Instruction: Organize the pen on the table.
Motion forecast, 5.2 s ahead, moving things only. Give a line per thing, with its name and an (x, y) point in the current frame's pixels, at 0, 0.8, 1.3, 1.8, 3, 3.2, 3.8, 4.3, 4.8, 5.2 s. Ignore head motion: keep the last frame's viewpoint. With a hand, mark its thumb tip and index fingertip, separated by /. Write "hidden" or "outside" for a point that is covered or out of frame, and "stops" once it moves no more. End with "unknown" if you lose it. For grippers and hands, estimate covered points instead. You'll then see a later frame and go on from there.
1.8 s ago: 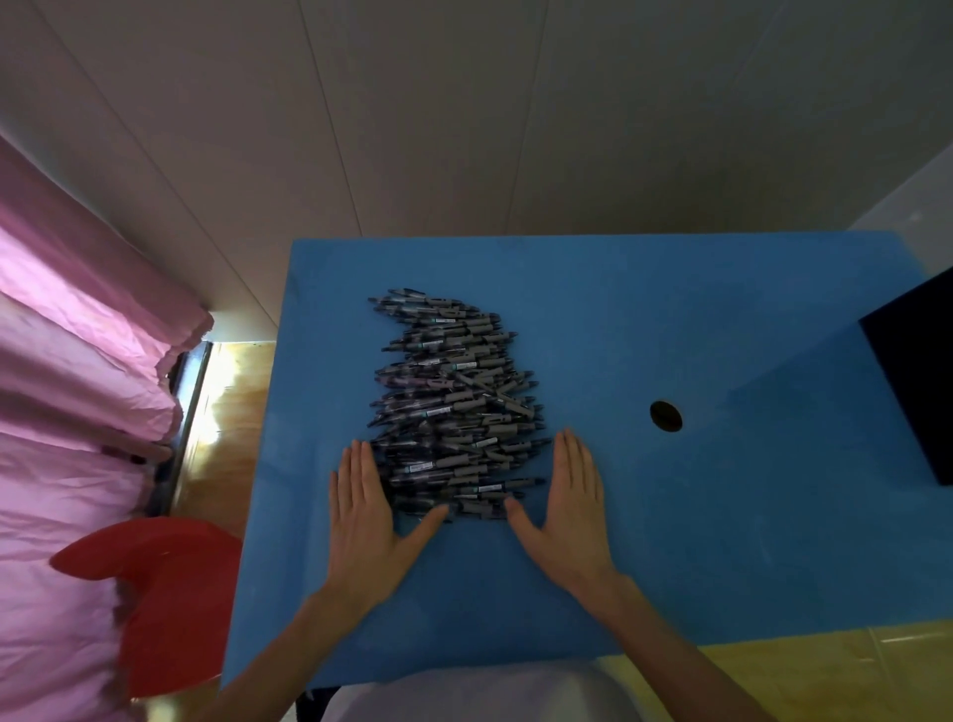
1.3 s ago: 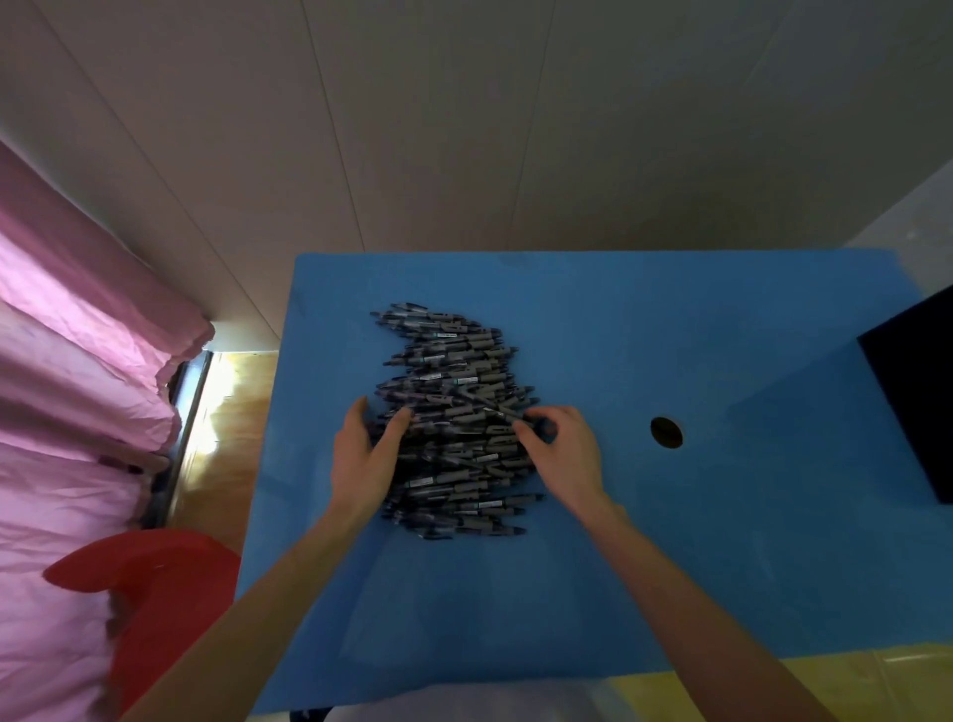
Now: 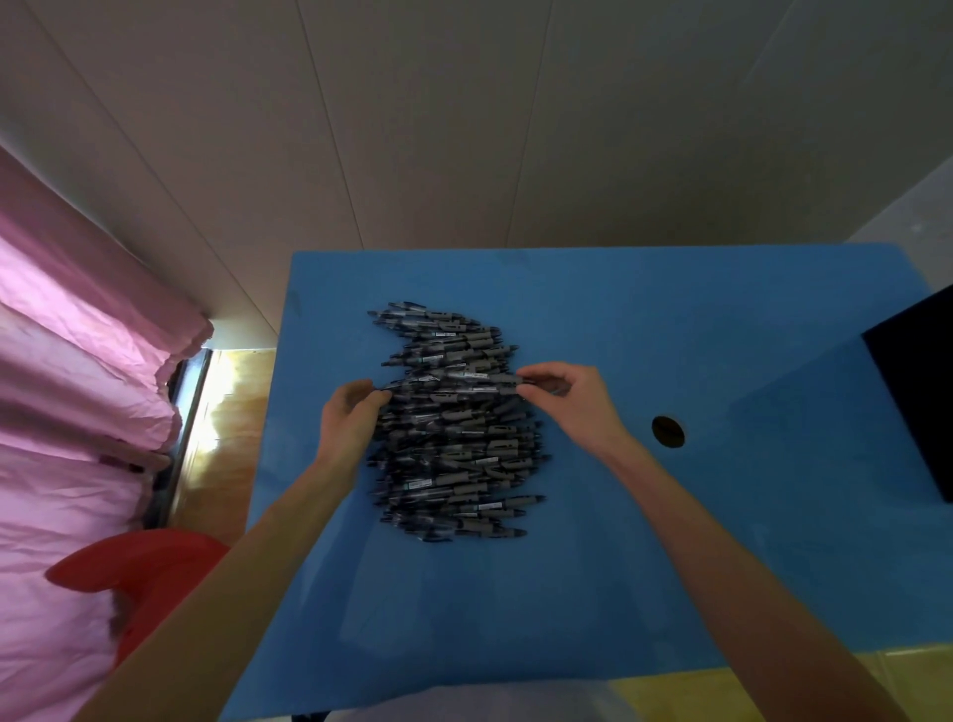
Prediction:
black gel pen: (485, 378) (472, 377) (463, 375) (464, 383) hidden hidden hidden hidden hidden hidden
left hand: (385, 391)/(373, 382) (372, 389)/(375, 386) (380, 402)/(390, 395) (388, 402)/(386, 390) (441, 339)/(426, 307) (432, 335)/(423, 304) (444, 337)/(436, 299) (440, 345)/(435, 307) (433, 328)/(428, 315) (450, 332)/(437, 316)
right hand: (521, 390)/(517, 375) (508, 389)/(503, 370) (498, 381)/(492, 374) (515, 376)/(501, 366) (456, 344)/(445, 309) (463, 338)/(449, 305) (464, 342)/(462, 315) (462, 337)/(464, 308) (457, 325)/(466, 313) (463, 329)/(468, 317)

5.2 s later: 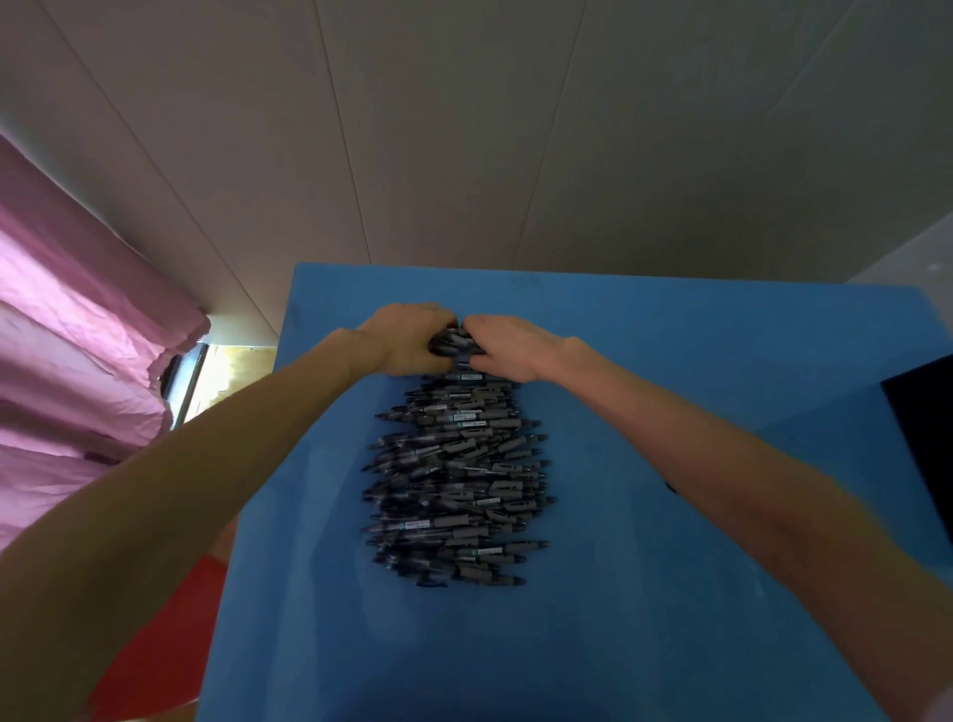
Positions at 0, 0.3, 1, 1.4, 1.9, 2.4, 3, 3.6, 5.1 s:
thick bundle of black pens: (454, 342) (458, 394) (444, 476) (442, 485) (458, 484) (458, 484) (458, 484) (458, 484) hidden
left hand: (456, 361)/(443, 342) (479, 417)/(453, 385) (409, 482)/(370, 436) (430, 511)/(373, 448) (430, 535)/(348, 463) (459, 585)/(367, 489) (444, 593)/(340, 503) (458, 577)/(363, 486) (421, 531)/(346, 482)
right hand: (470, 358)/(476, 346) (465, 411)/(475, 389) (470, 502)/(470, 425) (445, 511)/(469, 408) (472, 518)/(509, 408) (497, 595)/(567, 470) (480, 579)/(570, 484) (472, 575)/(555, 493) (531, 487)/(562, 450)

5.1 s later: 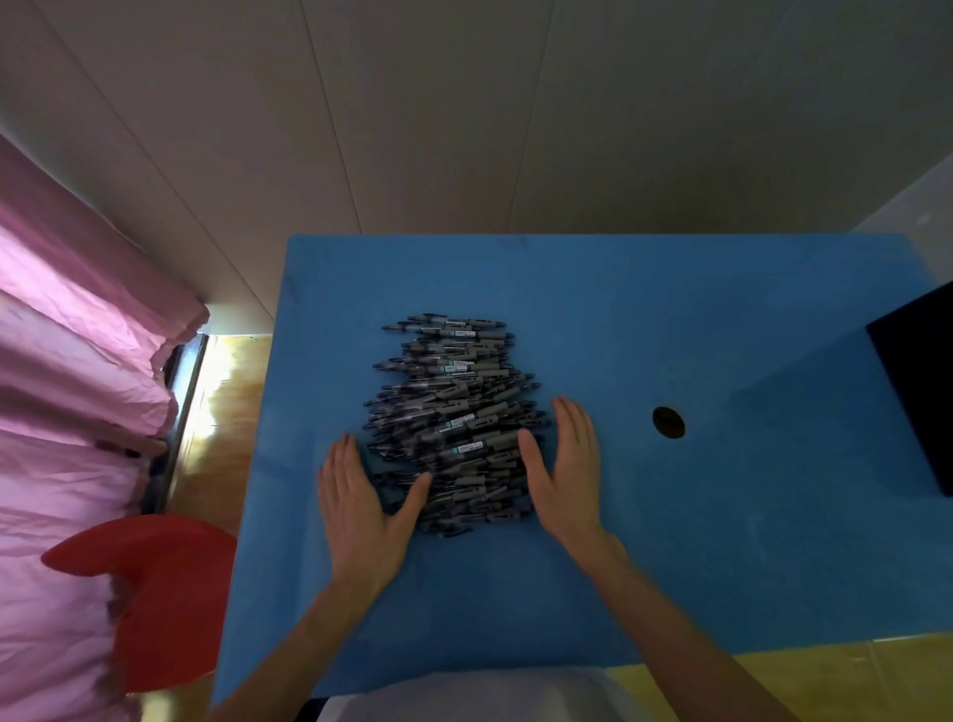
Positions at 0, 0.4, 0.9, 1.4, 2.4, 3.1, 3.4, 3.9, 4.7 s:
small bunch of black pens: hidden hidden hidden (445, 322) (438, 321) (445, 321) (442, 316) (443, 312) (483, 302)
left hand: (422, 475)/(349, 437) (435, 457)/(363, 412) (417, 424)/(355, 393) (419, 402)/(362, 376) (422, 340)/(403, 337) (433, 338)/(422, 334) (431, 340)/(419, 336) (432, 348)/(420, 347) (438, 324)/(406, 338)
right hand: (525, 430)/(555, 399) (493, 414)/(538, 379) (500, 387)/(537, 363) (503, 366)/(536, 355) (458, 335)/(458, 314) (462, 328)/(463, 310) (456, 338)/(459, 309) (456, 333)/(460, 305) (469, 308)/(512, 307)

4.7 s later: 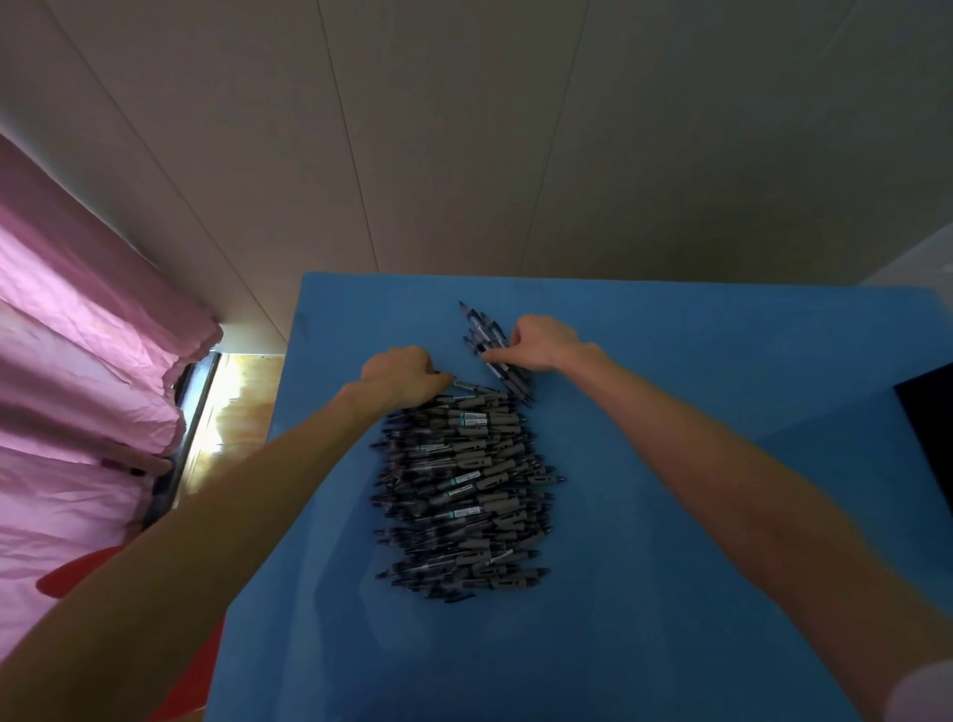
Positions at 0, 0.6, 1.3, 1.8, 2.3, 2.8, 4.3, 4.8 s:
small bunch of black pens: (496, 351) (511, 345) (511, 335) (515, 347) stops
small bunch of black pens: (465, 386) (495, 356) stops
left hand: (449, 371)/(415, 386) (493, 359)/(486, 361) (436, 394)/(435, 390) (405, 462)/(350, 415) (420, 549)/(361, 484) (420, 544)/(364, 484) (459, 599)/(373, 503) (451, 474)/(414, 421)
right hand: (481, 355)/(525, 355) (508, 355)/(533, 348) (515, 365)/(520, 349) (530, 466)/(557, 424) (531, 518)/(578, 474) (531, 502)/(576, 470) (504, 585)/(508, 571) (531, 432)/(536, 423)

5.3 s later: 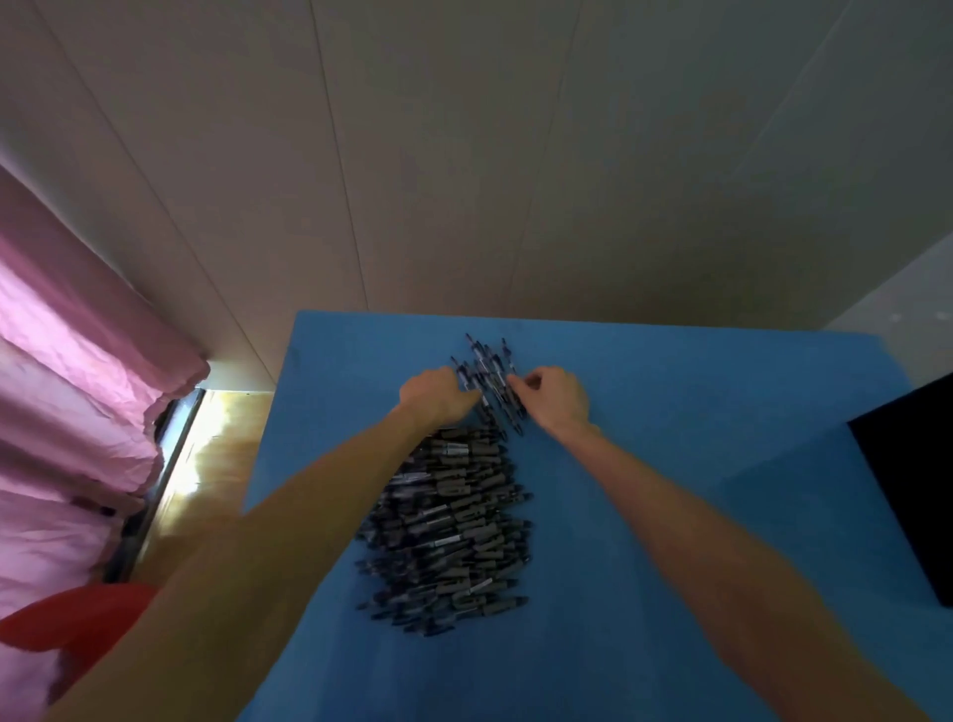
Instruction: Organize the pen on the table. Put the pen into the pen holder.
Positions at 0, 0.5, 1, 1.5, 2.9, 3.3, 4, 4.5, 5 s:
small bunch of black pens: (503, 381) (511, 371) (523, 363) (586, 384) outside outside outside outside outside
small bunch of black pens: (474, 393) (490, 388) (491, 392) (506, 367) outside outside outside outside outside
left hand: (477, 387)/(449, 399) (505, 380)/(469, 365) (500, 388)/(484, 390) (517, 354)/(502, 367) outside outside outside outside outside
right hand: (508, 374)/(523, 395) (489, 367)/(514, 363) (503, 358)/(521, 368) (579, 364)/(575, 383) outside outside outside outside outside

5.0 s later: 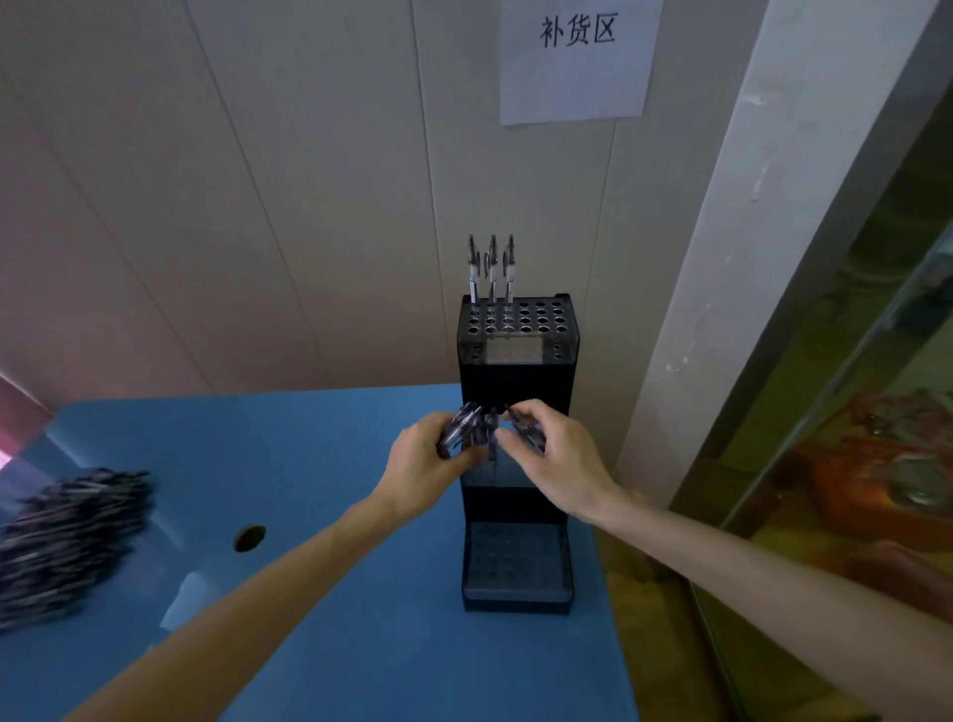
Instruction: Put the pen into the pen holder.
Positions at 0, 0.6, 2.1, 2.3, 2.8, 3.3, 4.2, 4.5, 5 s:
small bunch of black pens: (521, 429) (607, 412) (602, 436) (575, 401) (576, 409) (555, 418) (567, 433) stops
small bunch of black pens: (465, 430) (455, 372) (457, 387) (473, 381) (469, 380) (459, 383) (467, 398) (477, 413) (498, 468)
left hand: (482, 445)/(466, 439) (464, 356)/(454, 395) (449, 354)/(484, 374) (482, 358)/(506, 360) (479, 357)/(490, 363) (455, 347)/(481, 357) (464, 369)/(489, 387) (474, 391)/(483, 351) (503, 467)/(500, 421)
right hand: (500, 430)/(506, 423) (574, 362)/(560, 378) (585, 386)/(583, 420) (566, 397)/(559, 398) (574, 391)/(575, 377) (549, 411)/(551, 399) (562, 429)/(568, 421) (479, 491)/(489, 476) (502, 511)/(506, 500)

